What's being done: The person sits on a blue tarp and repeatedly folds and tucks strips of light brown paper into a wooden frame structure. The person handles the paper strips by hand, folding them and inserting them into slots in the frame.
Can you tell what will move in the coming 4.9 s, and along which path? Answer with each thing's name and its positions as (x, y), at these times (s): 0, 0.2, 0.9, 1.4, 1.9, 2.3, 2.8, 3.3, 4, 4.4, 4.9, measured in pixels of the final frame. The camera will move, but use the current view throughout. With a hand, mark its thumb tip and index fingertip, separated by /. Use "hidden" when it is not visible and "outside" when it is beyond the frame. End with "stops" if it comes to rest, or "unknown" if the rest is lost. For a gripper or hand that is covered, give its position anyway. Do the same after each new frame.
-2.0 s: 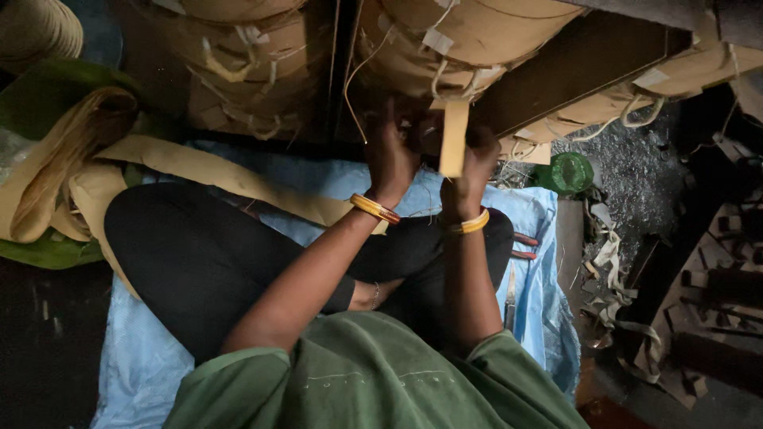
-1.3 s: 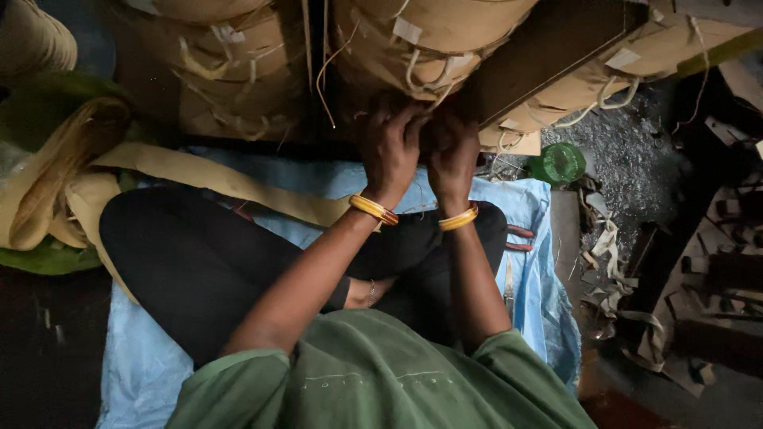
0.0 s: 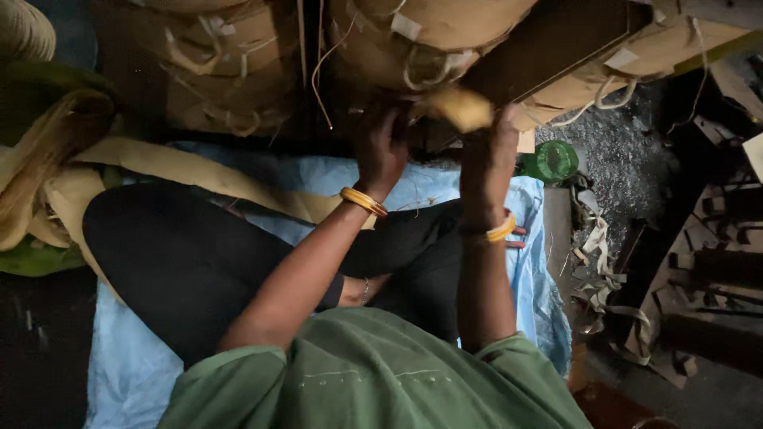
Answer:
short folded tan paper strip: (459, 108) (442, 87) (421, 95) (431, 104) (437, 132) (424, 109) (448, 76) (437, 100) (443, 124) (427, 110) (415, 102)
left hand: (406, 114)/(408, 109) (408, 111)/(402, 110) (419, 118)/(418, 104) (420, 115)/(418, 92) (417, 115)/(421, 100) (406, 132)/(411, 111) (416, 111)/(405, 102) (428, 112)/(428, 103) (422, 112)/(428, 96) (421, 129)/(416, 107) (413, 125)/(405, 107)
right hand: (459, 120)/(454, 117) (430, 113)/(432, 106) (434, 116)/(431, 101) (425, 130)/(435, 114) (443, 155)/(453, 147) (445, 111)/(433, 118) (435, 122)/(436, 95) (437, 131)/(448, 103) (452, 140)/(446, 138) (437, 115)/(439, 115) (443, 133)/(435, 115)

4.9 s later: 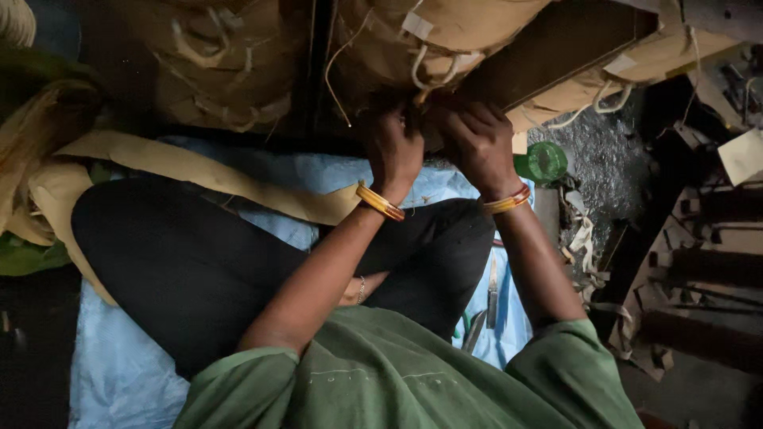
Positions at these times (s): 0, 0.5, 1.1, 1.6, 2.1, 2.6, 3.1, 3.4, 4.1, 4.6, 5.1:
short folded tan paper strip: (418, 101) (407, 123) (410, 116) (417, 126) (426, 137) (399, 98) (396, 107) (394, 112) (390, 122) (407, 125) (402, 133)
left hand: (414, 125)/(406, 107) (399, 134)/(394, 115) (400, 124)/(406, 110) (411, 139)/(411, 127) (413, 134)/(417, 129) (406, 123)/(411, 110) (404, 115)/(407, 108) (402, 126)/(404, 111) (380, 124)/(383, 110) (400, 126)/(400, 116) (400, 128)/(401, 129)
right hand: (447, 134)/(440, 115) (433, 126)/(419, 100) (433, 123)/(420, 99) (434, 120)/(423, 101) (451, 129)/(425, 113) (423, 117)/(420, 99) (418, 126)/(409, 105) (411, 125)/(408, 109) (412, 130)/(417, 133) (535, 174)/(561, 164) (538, 174)/(568, 147)

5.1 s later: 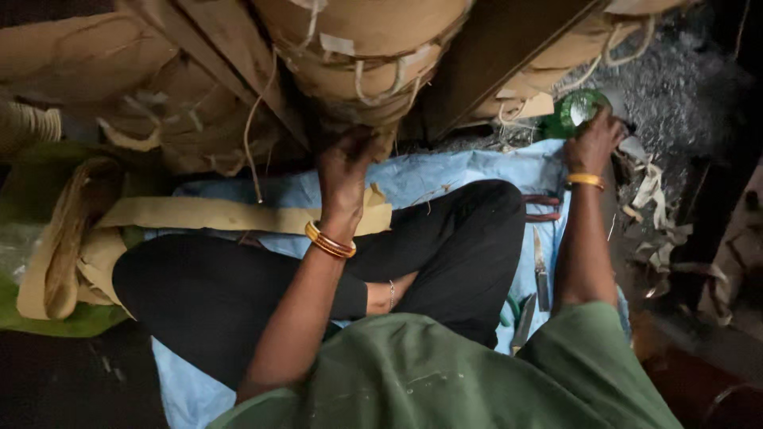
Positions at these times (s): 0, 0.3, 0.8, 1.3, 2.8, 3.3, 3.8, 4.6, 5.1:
left hand: (377, 139)/(380, 138) (374, 142)/(380, 149) (366, 148)/(376, 156) (357, 144)/(374, 144) (379, 122)/(379, 109) (367, 135)/(372, 116) (376, 135)/(386, 126) (388, 144)/(376, 115) (384, 129)/(389, 120)
right hand: (570, 134)/(603, 95) (584, 136)/(605, 103) (404, 176)/(380, 154) (369, 164)/(363, 152) (394, 152)/(377, 139) (365, 143)/(344, 105) (381, 143)/(353, 110) (357, 141)/(352, 112) (371, 146)/(360, 112)

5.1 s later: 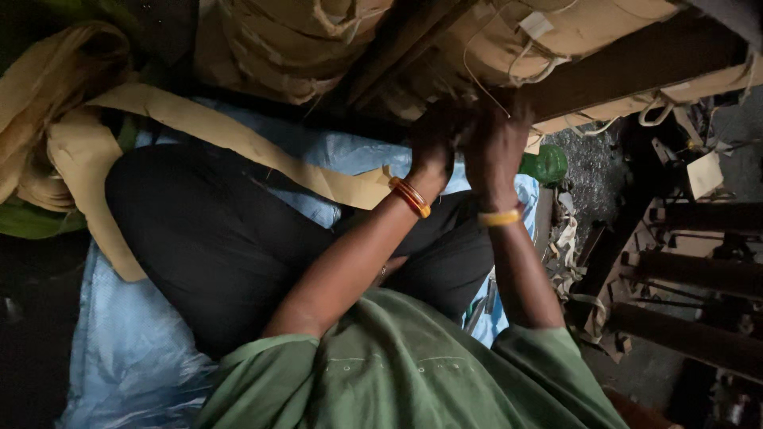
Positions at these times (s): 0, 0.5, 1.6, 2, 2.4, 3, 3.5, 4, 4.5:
long tan paper strip: (229, 135) (229, 135) (241, 138) (266, 154) (253, 158) (271, 145) (241, 138) stops
left hand: (459, 114)/(463, 108) (446, 108)/(452, 102) (345, 191)/(347, 173) (386, 180)/(377, 176) (416, 183)/(398, 182) (473, 219)/(481, 200) (490, 223)/(494, 210) (490, 219)/(493, 215) (477, 217)/(488, 223)
right hand: (475, 120)/(482, 88) (472, 123)/(471, 101) (396, 194)/(398, 184) (474, 200)/(472, 196) (498, 217)/(495, 215) (523, 244)/(521, 240) (534, 250)/(539, 242) (539, 260)/(541, 259) (532, 266)/(532, 263)

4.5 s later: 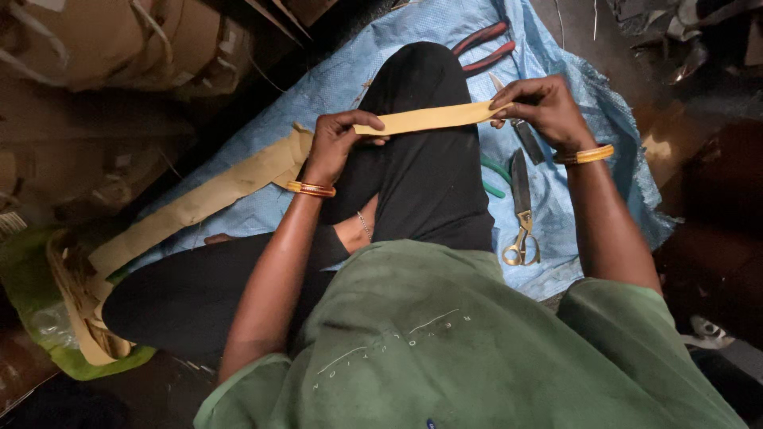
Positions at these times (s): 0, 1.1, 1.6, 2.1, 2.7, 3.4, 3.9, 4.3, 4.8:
short folded tan paper strip: (429, 118) (360, 106) (315, 181) (247, 193) (249, 236) (211, 157) (154, 114) (108, 118) (127, 98)
left hand: (366, 129)/(380, 126) (326, 160)/(322, 137) (269, 217)/(294, 207) (229, 181)/(230, 172) (199, 196)/(200, 162) (78, 141)/(13, 120) (25, 78)/outside outside outside
right hand: (501, 108)/(497, 105) outside outside outside (256, 177)/(221, 180) (194, 103)/(187, 100) (110, 76)/(94, 67) (49, 75)/(23, 74) (66, 65)/(48, 60)

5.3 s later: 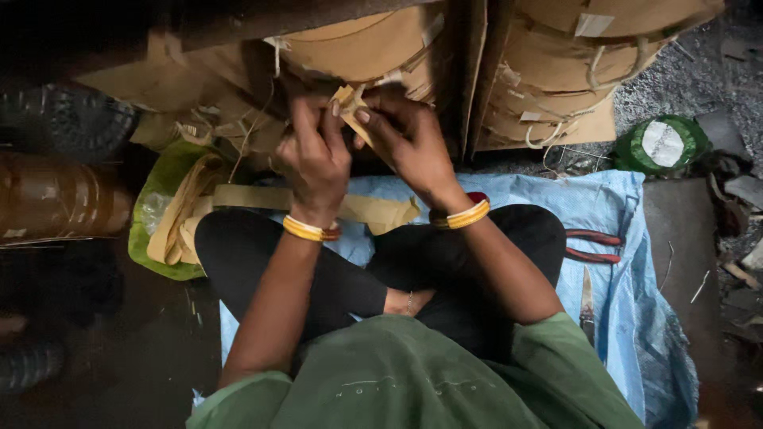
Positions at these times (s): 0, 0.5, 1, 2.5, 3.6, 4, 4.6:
short folded tan paper strip: (364, 125) (368, 116) (360, 109) (343, 57) (358, 133) (372, 150) (333, 168)
left hand: (334, 105)/(328, 103) (353, 132)/(357, 113) (354, 123)/(340, 104) (359, 138)/(344, 108) (379, 162)/(352, 139) (381, 170)/(379, 164) (310, 144)/(343, 145)
right hand: (361, 114)/(355, 116) (380, 115)/(369, 110) (374, 122)/(370, 107) (353, 130)/(330, 106) (354, 126)/(336, 116) (364, 127)/(349, 117) (369, 130)/(361, 120)

